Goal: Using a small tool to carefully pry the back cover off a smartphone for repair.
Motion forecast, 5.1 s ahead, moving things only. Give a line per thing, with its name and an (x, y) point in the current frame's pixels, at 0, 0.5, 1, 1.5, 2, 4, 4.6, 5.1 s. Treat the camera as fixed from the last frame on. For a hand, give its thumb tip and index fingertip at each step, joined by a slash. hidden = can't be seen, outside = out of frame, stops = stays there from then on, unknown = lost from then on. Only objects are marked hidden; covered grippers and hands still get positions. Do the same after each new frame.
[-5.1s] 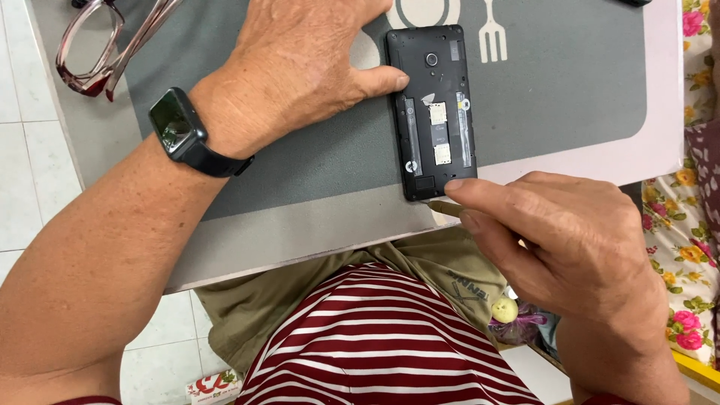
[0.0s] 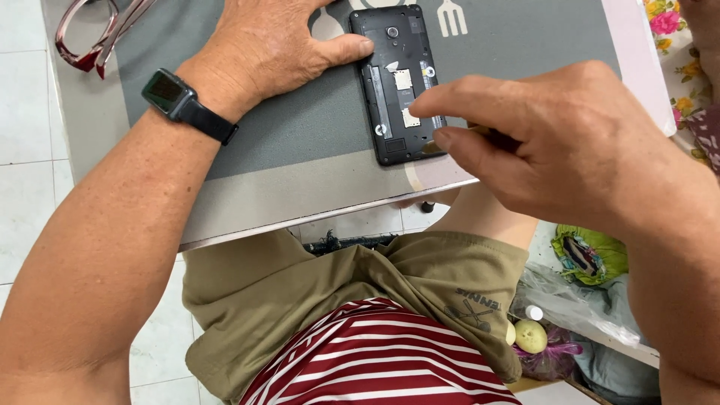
small brass precision screwdriver: (459, 137) (452, 139) (454, 133) (460, 130) (453, 136) (443, 133) (482, 127) (476, 126)
right hand: (448, 130)/(421, 110) (444, 137)/(404, 119) (458, 130)/(404, 109) (460, 125)/(412, 107) (456, 133)/(402, 112) (416, 128)/(395, 118) (455, 122)/(441, 95) (453, 120)/(428, 102)

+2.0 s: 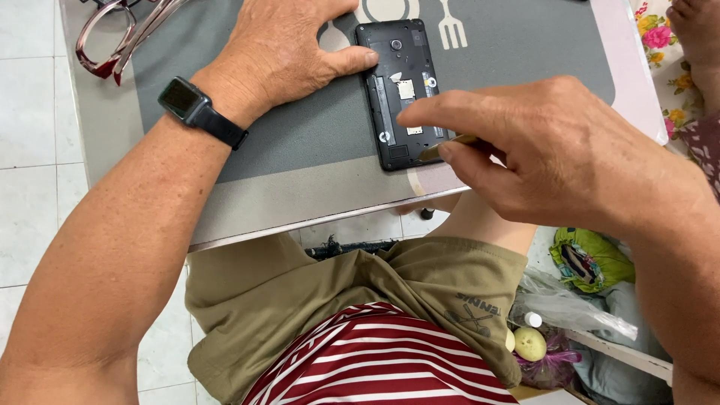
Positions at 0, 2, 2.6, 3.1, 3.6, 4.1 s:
small brass precision screwdriver: (457, 142) (447, 138) (483, 133) (478, 133) (466, 135) (467, 134)
right hand: (459, 139)/(408, 118) (421, 134)/(402, 123) (458, 128)/(445, 103) (456, 126)/(433, 109) (441, 120)/(427, 108) (444, 116)/(428, 105)

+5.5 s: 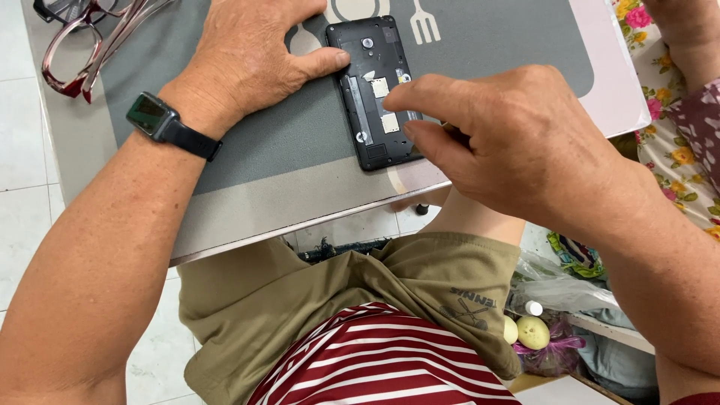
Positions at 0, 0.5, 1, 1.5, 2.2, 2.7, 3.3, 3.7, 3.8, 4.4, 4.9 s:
small brass precision screwdriver: (441, 130) (443, 130) (480, 127) (474, 128) (470, 125) (470, 126) (475, 130) (472, 128) (473, 129) (476, 125) (529, 66)
left hand: (344, 56)/(330, 22) (344, 57)/(325, 19) (344, 56)/(325, 15) (344, 57)/(325, 14) (343, 58)/(324, 14) (344, 56)/(325, 14) (344, 59)/(326, 9) (344, 60)/(326, 13) (344, 59)/(326, 11) (343, 59)/(324, 6) (341, 67)/(322, 17)
right hand: (422, 117)/(395, 105) (425, 118)/(395, 96) (468, 107)/(446, 85) (462, 119)/(434, 87) (445, 115)/(433, 91) (458, 115)/(428, 93) (469, 126)/(423, 90) (452, 120)/(435, 94) (451, 121)/(433, 94) (463, 122)/(430, 86) (508, 75)/(513, 10)

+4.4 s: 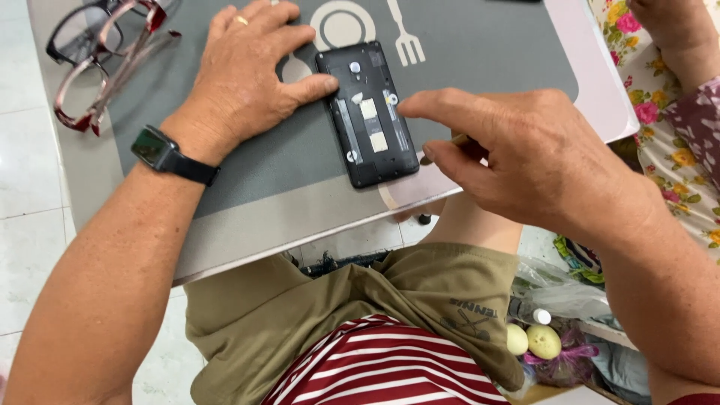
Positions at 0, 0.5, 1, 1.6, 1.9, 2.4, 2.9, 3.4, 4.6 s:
small brass precision screwdriver: (454, 143) (500, 87) outside outside outside (487, 78) (493, 125) (477, 137) (476, 136)
right hand: (442, 140)/(408, 108) (483, 95)/(481, 37) outside outside outside (495, 70)/(508, 38) (497, 125)/(506, 88) (480, 136)/(486, 104) (476, 129)/(482, 107)

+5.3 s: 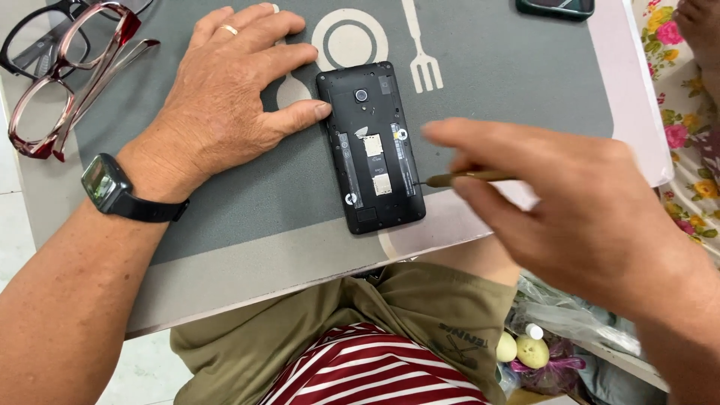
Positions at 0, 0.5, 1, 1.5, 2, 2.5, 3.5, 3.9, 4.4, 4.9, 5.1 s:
small brass precision screwdriver: (472, 177) (448, 173) (435, 180) (442, 174) (437, 184) (438, 177) (442, 183) (431, 187) (443, 182) stops
left hand: (324, 113)/(312, 61) (323, 114)/(310, 62) (323, 113)/(310, 64) (322, 111)/(311, 64) (322, 111)/(312, 64) (323, 111)/(310, 63) (330, 105)/(297, 73) (330, 102)/(294, 79) (319, 100)/(293, 83) (325, 114)/(312, 68) (328, 118)/(314, 73)
right hand: (465, 175)/(435, 135) (435, 174)/(402, 136) (418, 179)/(377, 143) (420, 181)/(385, 137) (428, 187)/(372, 156) (421, 181)/(384, 148) (447, 179)/(387, 148) (432, 184)/(380, 159) (414, 178)/(396, 157) (427, 171)/(394, 149) (437, 172)/(383, 137)

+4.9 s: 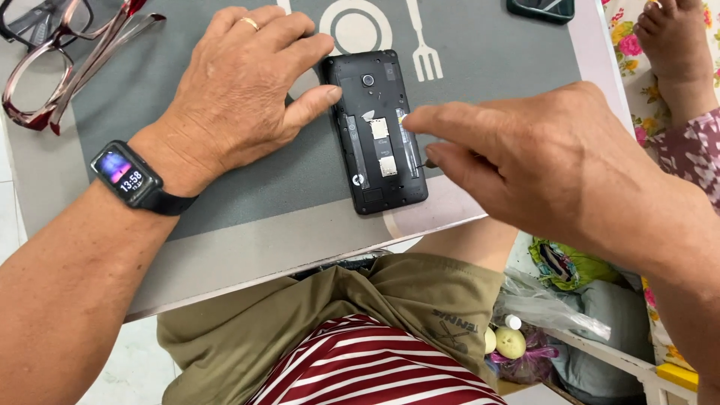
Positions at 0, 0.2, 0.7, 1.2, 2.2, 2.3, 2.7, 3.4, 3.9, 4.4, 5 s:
black smartphone with exposed back: (376, 132) (376, 132) (376, 132) (376, 132) (362, 74) (356, 57) (353, 47) (356, 38) stops
small brass precision screwdriver: (456, 154) (456, 151) (458, 155) (460, 155) (447, 87) (441, 63) (433, 41) (428, 23) (427, 20) (420, 27) (424, 31)
left hand: (335, 95)/(324, 49) (338, 99)/(325, 54) (336, 100)/(323, 55) (337, 100)/(324, 52) (390, 157)/(375, 62) (381, 145)/(373, 46) (380, 135)/(362, 27) (364, 28)/outside (352, 2)/outside (348, 7)/outside outside
right hand: (442, 144)/(413, 122) (452, 145)/(403, 110) (445, 147)/(409, 122) (439, 145)/(410, 119) (452, 82)/(387, 42) (442, 57)/(389, 13) (430, 34)/outside (442, 7)/outside (431, 13)/outside (422, 28)/(374, 2) (402, 28)/(391, 5)

